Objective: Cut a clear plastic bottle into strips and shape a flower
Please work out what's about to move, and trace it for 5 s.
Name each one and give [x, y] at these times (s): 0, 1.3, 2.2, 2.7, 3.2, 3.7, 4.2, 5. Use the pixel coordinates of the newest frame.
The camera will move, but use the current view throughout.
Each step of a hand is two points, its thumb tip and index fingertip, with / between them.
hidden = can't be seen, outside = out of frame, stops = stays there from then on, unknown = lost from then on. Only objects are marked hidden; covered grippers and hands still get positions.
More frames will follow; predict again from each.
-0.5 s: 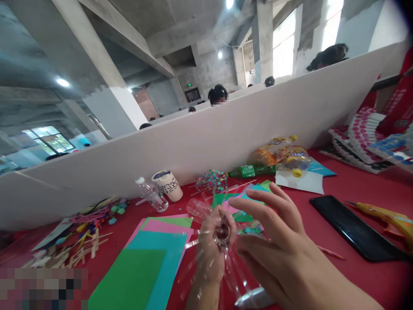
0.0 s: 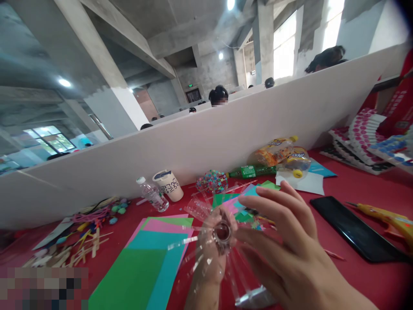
clear plastic bottle flower: [222, 232] [224, 229] [236, 218] [238, 224] [226, 254] [226, 255] [221, 260] [224, 258]
right hand: [254, 236]/[240, 239] [270, 235]/[257, 236] [318, 198]/[309, 192] [341, 214]/[327, 201] [256, 267]/[248, 249] [242, 265]/[240, 267] [240, 287]/[227, 280] [265, 239]/[261, 235]

